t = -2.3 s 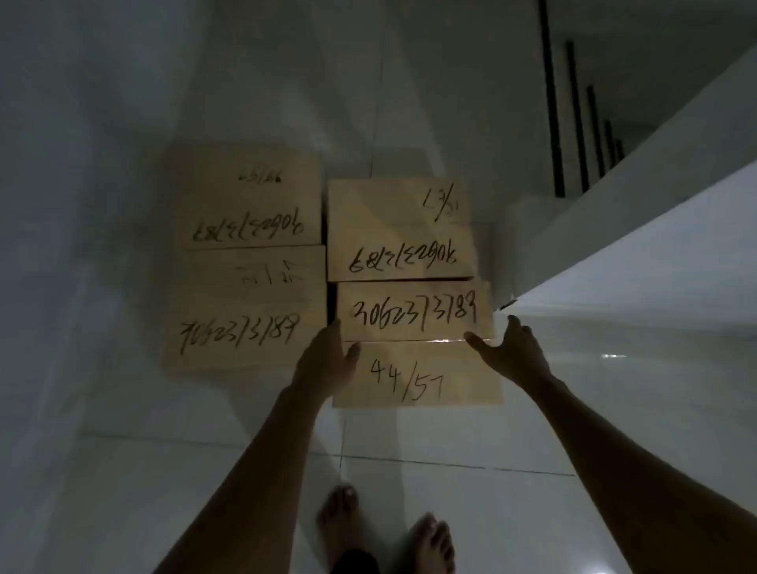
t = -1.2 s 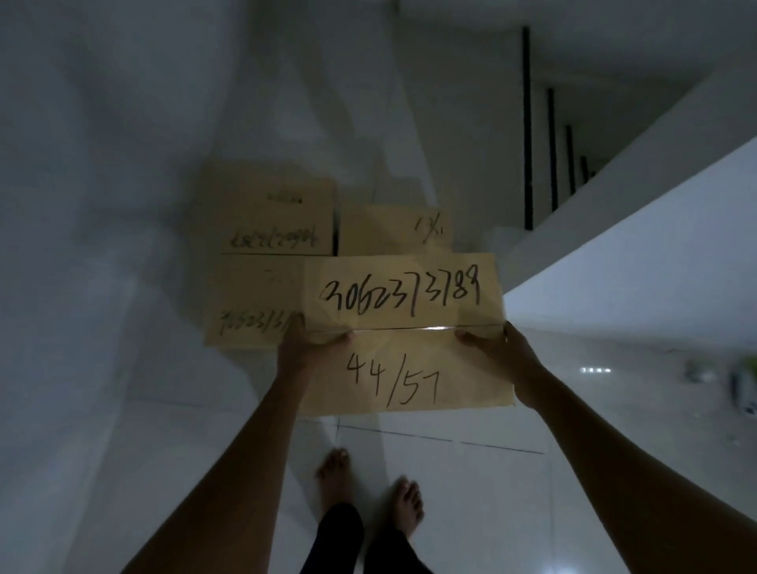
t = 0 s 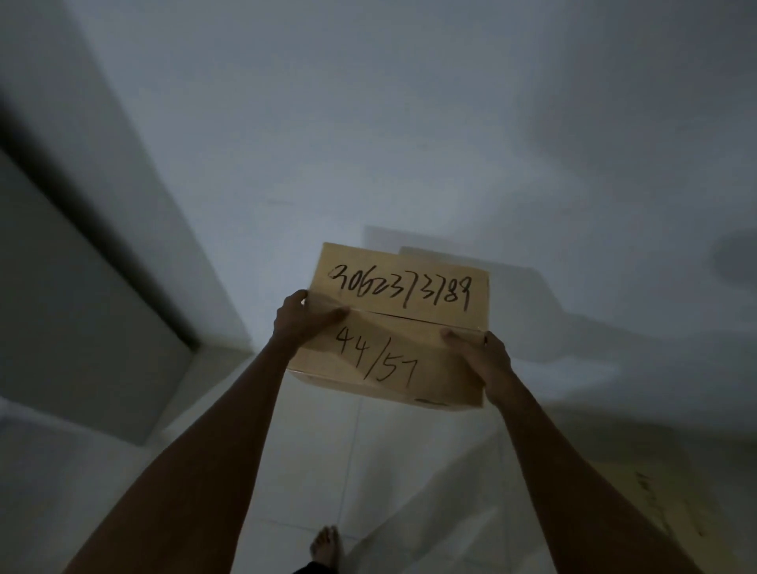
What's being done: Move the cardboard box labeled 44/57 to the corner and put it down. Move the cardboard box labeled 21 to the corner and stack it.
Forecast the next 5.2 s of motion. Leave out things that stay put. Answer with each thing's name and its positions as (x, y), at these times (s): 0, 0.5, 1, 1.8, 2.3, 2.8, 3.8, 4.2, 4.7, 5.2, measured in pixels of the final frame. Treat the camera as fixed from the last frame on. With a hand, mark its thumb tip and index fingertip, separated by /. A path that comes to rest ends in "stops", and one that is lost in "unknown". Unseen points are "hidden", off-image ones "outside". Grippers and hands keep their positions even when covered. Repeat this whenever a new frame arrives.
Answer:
cardboard box labeled 44/57: (396, 323) (231, 319) (188, 325) (218, 364) (213, 355) (208, 353) (198, 332) stops
left hand: (352, 306)/(318, 297) (188, 316)/(165, 318) (150, 327)/(132, 329) (201, 366)/(189, 352) (198, 359)/(198, 347) (193, 363)/(186, 346) (361, 339)/(363, 311) (552, 413)/(550, 378) (711, 469)/(699, 439) (666, 480)/(654, 458)
right hand: (440, 330)/(466, 330) (274, 314)/(304, 313) (220, 320)/(243, 322) (239, 370)/(259, 371) (236, 363)/(253, 362) (231, 360)/(257, 359) (424, 380)/(472, 384) (628, 510)/(691, 544) outside (711, 568)/outside

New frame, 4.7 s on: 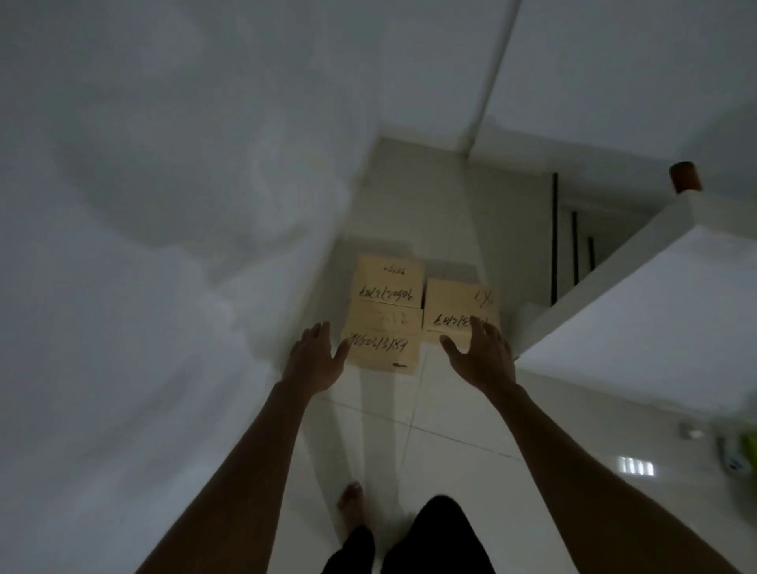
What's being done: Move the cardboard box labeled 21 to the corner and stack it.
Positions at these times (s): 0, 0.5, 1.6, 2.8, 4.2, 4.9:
cardboard box labeled 21/57: (382, 337) (382, 337) (354, 301) outside outside outside
left hand: (348, 339)/(324, 321) (361, 308)/(345, 303) (312, 294)/(308, 306) outside outside outside
right hand: (443, 339)/(469, 324) (418, 311)/(437, 311) (386, 292)/(405, 302) outside outside outside

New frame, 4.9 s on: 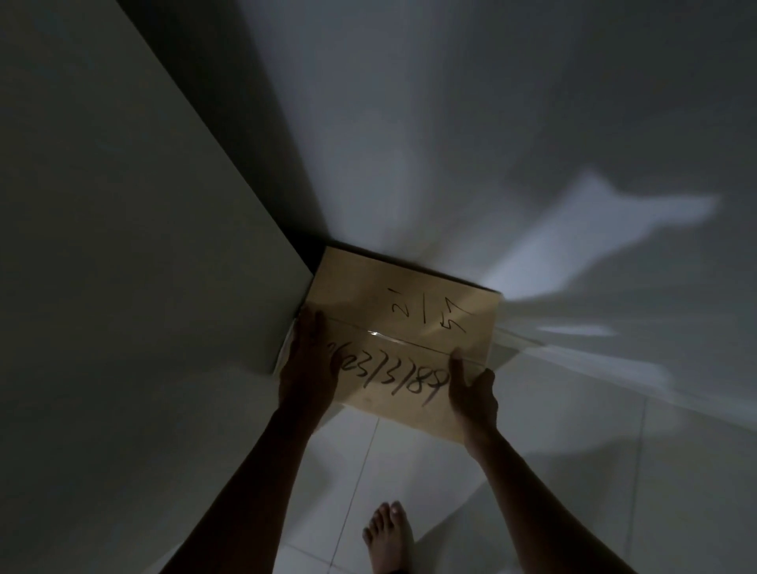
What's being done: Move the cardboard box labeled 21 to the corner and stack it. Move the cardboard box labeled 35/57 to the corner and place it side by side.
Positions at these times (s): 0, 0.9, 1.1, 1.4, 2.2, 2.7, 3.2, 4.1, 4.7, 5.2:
left hand: (345, 353)/(319, 313) (524, 381)/(471, 273) outside unknown
right hand: (455, 355)/(473, 366) outside unknown

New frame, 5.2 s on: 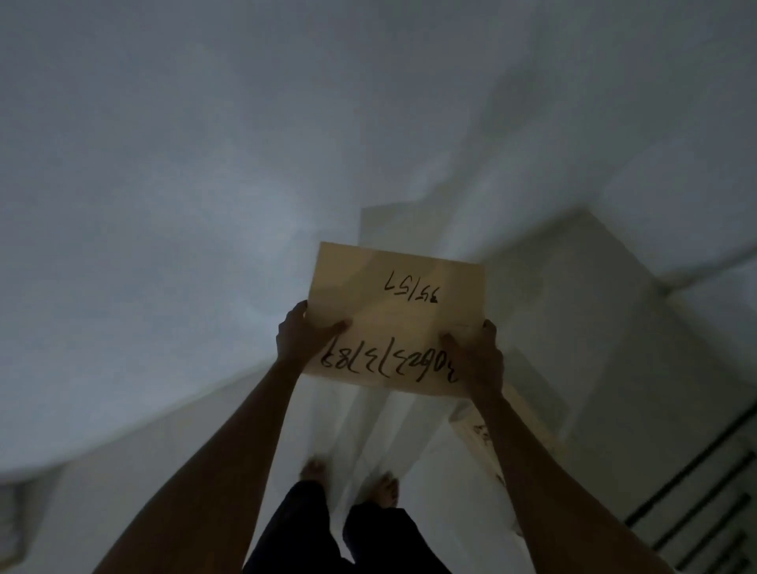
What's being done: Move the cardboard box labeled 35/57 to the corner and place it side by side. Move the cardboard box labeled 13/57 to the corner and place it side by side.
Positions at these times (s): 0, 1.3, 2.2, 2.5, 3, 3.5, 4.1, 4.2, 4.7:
cardboard box labeled 35/57: (396, 317) outside (82, 490) (75, 486) (61, 482) stops
left hand: (352, 319)/(314, 305) outside (5, 539)/outside (3, 555)/outside outside outside outside/(180, 499) (238, 563)/(250, 484) (478, 444)/(467, 404)
right hand: (443, 332)/(481, 322) outside (71, 494)/(97, 471) (57, 495)/(85, 470) (13, 506)/(50, 473) outside outside outside (583, 523)/(595, 534)

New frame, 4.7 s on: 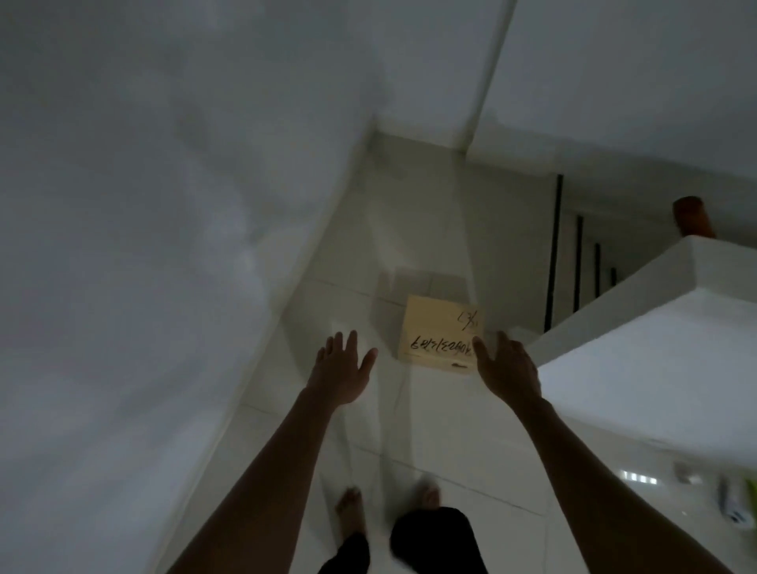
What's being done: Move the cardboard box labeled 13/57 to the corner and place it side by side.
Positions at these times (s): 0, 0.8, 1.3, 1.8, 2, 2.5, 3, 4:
cardboard box labeled 13/57: (440, 333) (442, 335) (433, 322) (366, 321) (310, 376) outside outside outside
left hand: (373, 351)/(351, 331) (418, 317)/(398, 315) (408, 307)/(393, 311) (323, 332)/(304, 346) (252, 419)/(235, 437) outside outside outside
right hand: (473, 336)/(493, 337) (462, 331)/(480, 336) (457, 313)/(472, 322) (403, 295)/(427, 295) (348, 341)/(376, 330) outside outside outside

